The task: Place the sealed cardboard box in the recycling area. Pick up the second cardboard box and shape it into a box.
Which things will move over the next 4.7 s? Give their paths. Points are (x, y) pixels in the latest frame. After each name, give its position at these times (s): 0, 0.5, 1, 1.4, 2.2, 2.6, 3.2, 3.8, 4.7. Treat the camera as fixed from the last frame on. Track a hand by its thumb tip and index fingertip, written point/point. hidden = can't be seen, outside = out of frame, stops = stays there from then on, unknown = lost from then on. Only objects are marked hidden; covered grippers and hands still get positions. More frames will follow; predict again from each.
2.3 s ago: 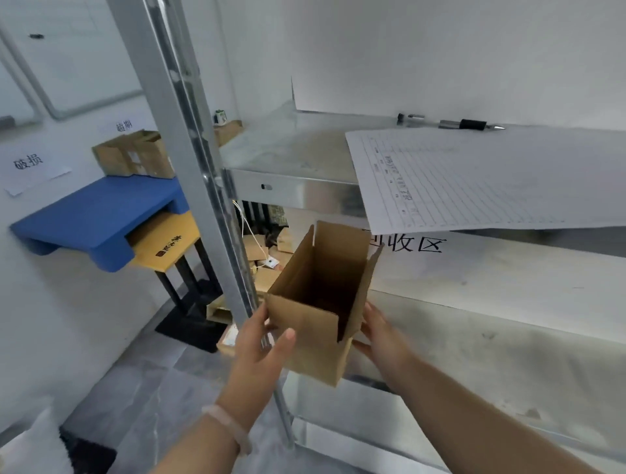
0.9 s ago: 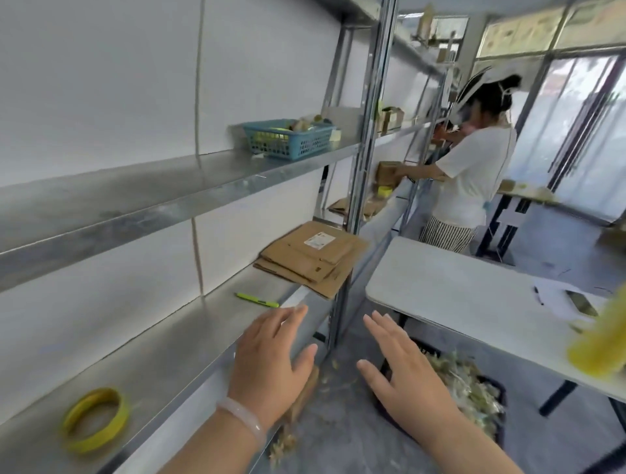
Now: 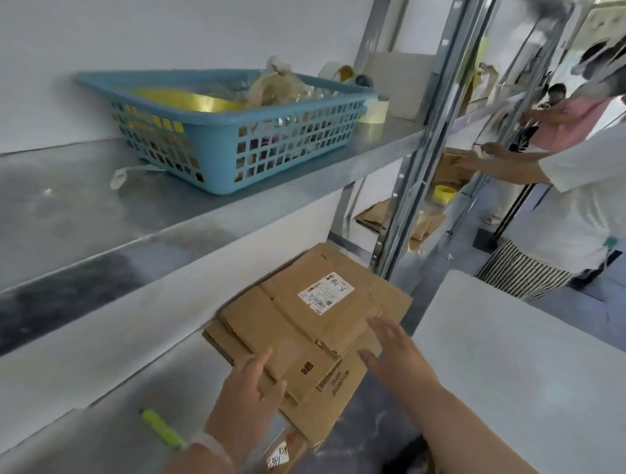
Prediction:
cardboard box with white shipping label: (301, 315) (313, 312) (285, 310) (140, 402) outside outside outside outside outside
left hand: (282, 378)/(271, 343) (279, 342)/(254, 335) (214, 340)/(210, 330) outside outside outside outside outside outside
right hand: (360, 346)/(368, 313) (360, 284)/(358, 283) (338, 292)/(335, 287) (247, 357)/(232, 345) outside outside/(25, 364) outside outside outside

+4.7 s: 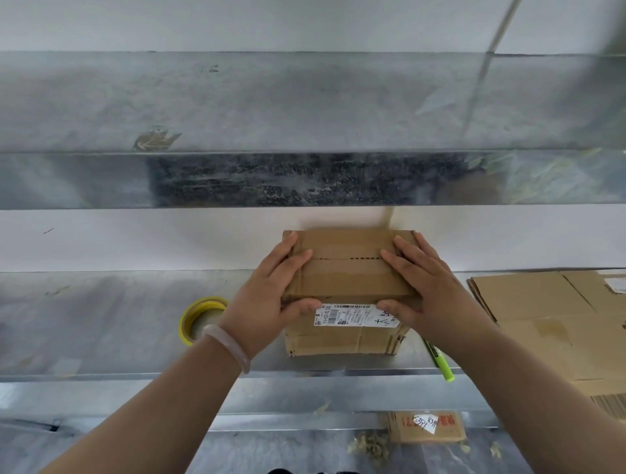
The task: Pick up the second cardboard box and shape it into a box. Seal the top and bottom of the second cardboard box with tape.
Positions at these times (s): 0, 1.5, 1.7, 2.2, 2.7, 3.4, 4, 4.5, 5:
cardboard box with white shipping label: (347, 291) (332, 330) (332, 331) (331, 334) stops
yellow tape roll: (204, 321) (213, 324) (235, 269) (340, 276) (354, 280) (350, 280) (321, 279) (342, 281) (347, 278)
left hand: (321, 301)/(312, 247) (198, 348)/(203, 338) (228, 282)/(233, 273) (351, 256)/(354, 258) (380, 264)/(374, 272) (390, 251)/(370, 273) (341, 252)/(335, 266) (379, 260)/(345, 274) (385, 265)/(357, 274)
right hand: (380, 301)/(382, 247) (353, 328)/(361, 290) (352, 327)/(360, 289) (359, 324)/(354, 281) (397, 267)/(390, 282) (415, 261)/(405, 270) (416, 264)/(406, 276) (448, 275)/(435, 283) (457, 286)/(446, 288)

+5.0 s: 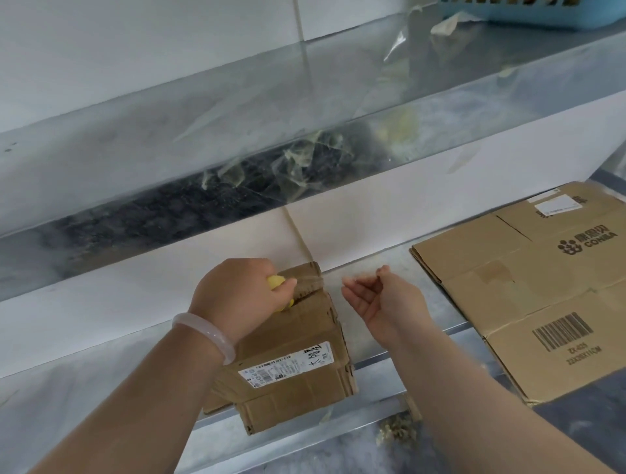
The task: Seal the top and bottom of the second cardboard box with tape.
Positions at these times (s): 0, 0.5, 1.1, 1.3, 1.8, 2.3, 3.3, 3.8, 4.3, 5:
cardboard box with white shipping label: (289, 350) (289, 350) (289, 350) (289, 350) (279, 351) (276, 354) (277, 358) stops
yellow tape roll: (280, 291) (277, 294) (265, 300) (258, 301) (241, 280) (240, 284) (237, 294) (244, 314) (244, 314) (287, 293)
left hand: (291, 272)/(269, 290) (288, 274)/(268, 293) (276, 272)/(261, 292) (266, 270)/(252, 290) (238, 265)/(237, 278) (234, 274)/(230, 290) (242, 268)/(238, 286) (233, 268)/(227, 302) (240, 278)/(241, 299) (299, 269)/(281, 288)
right hand: (378, 266)/(363, 273) (345, 280)/(352, 265) (339, 277)/(346, 258) (332, 271)/(336, 252) (315, 275)/(313, 258) (310, 276)/(309, 261) (308, 277)/(304, 264) (311, 277)/(307, 263) (311, 277)/(307, 266) (356, 275)/(375, 259)

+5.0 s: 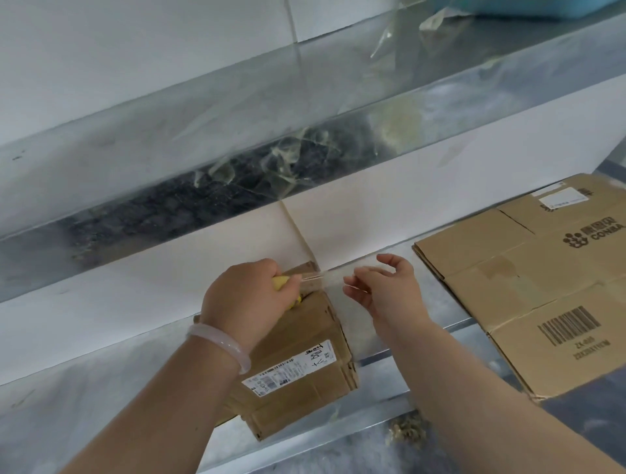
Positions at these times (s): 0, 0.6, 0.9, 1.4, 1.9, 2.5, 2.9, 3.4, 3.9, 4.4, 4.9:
cardboard box with white shipping label: (289, 354) (289, 354) (289, 354) (288, 355) (288, 355) (280, 355) (280, 355) (279, 355) (277, 351) (271, 350) (267, 352)
yellow tape roll: (287, 290) (292, 291) (291, 293) (291, 290) (290, 289) (271, 297) (271, 293) (262, 302) (222, 315) (210, 315) (195, 320)
left hand: (298, 266)/(281, 286) (299, 267)/(287, 284) (298, 267)/(286, 286) (298, 265)/(285, 285) (297, 259)/(280, 285) (289, 261)/(278, 283) (293, 255)/(280, 275) (283, 265)/(262, 292) (249, 281)/(224, 309) (211, 294)/(213, 305) (205, 297)/(181, 323)
right hand: (356, 272)/(374, 256) (329, 298)/(343, 289) (323, 303)/(338, 295) (332, 298)/(323, 285) (292, 346)/(302, 242) (293, 328)/(292, 273) (304, 305)/(292, 271) (299, 300)/(294, 269) (296, 302)/(294, 269) (280, 328)/(291, 274) (280, 329)/(289, 276)

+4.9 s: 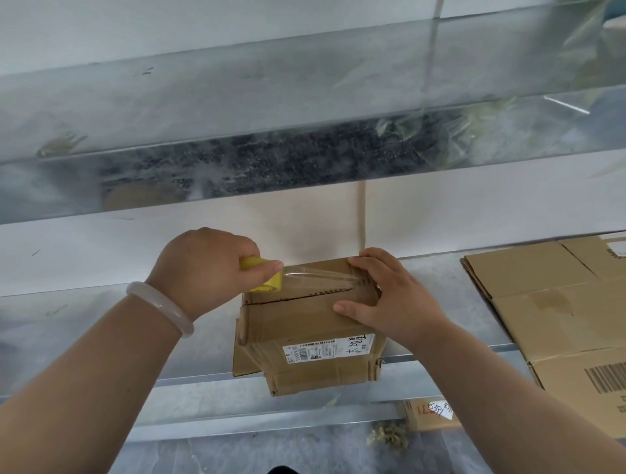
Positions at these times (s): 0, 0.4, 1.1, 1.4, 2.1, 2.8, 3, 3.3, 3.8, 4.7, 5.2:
cardboard box with white shipping label: (311, 324) (311, 324) (311, 324) (311, 324) (306, 325) (305, 324) (305, 325) (305, 324) (309, 325) (295, 324) (297, 323)
yellow tape roll: (261, 276) (238, 288) (239, 285) (231, 292) (217, 300) (216, 308) (212, 310) (221, 311) (234, 311) stops
left hand: (280, 255)/(243, 275) (247, 264)/(230, 282) (259, 271)/(230, 285) (252, 271)/(229, 288) (225, 273)/(197, 302) (229, 279)/(200, 303) (219, 286)/(193, 311) (227, 291)/(202, 313) (240, 295)/(221, 320) stops
right hand: (334, 305)/(347, 257) (334, 304)/(348, 256) (357, 277)/(349, 259) (355, 278)/(349, 256) (345, 282)/(343, 256) (333, 306)/(339, 259) (334, 304)/(340, 258) (333, 303)/(340, 257) (345, 276)/(335, 253) (263, 332)/(270, 263) (259, 331)/(252, 279)

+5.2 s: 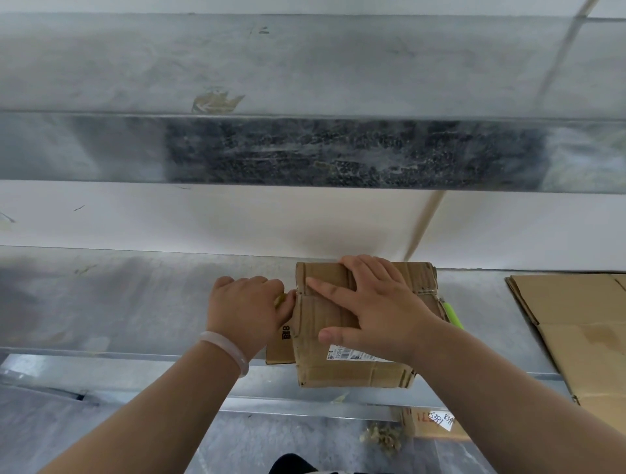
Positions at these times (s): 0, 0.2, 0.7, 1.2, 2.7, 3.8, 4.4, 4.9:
cardboard box with white shipping label: (358, 324) (359, 324) (359, 324) (358, 322) (377, 328) stops
yellow tape roll: (280, 300) (280, 301) (269, 309) (261, 323) (301, 336) (283, 339) (281, 338) (281, 332)
green utility knife: (452, 315) (452, 315) (452, 315) (452, 315) hidden (426, 339) (304, 320) (307, 318)
left hand: (291, 286)/(268, 307) (291, 286)/(269, 307) (269, 290)/(277, 288) (282, 308)/(289, 277) (312, 320)/(313, 320) (303, 322)/(308, 316) (300, 313)/(302, 314) (302, 307)/(301, 305)
right hand: (318, 328)/(310, 270) (320, 327)/(305, 277) (318, 342)/(307, 275) (317, 342)/(307, 277) (354, 333)/(342, 275) (413, 377)/(405, 354) (308, 372)/(306, 308) (309, 371)/(307, 305)

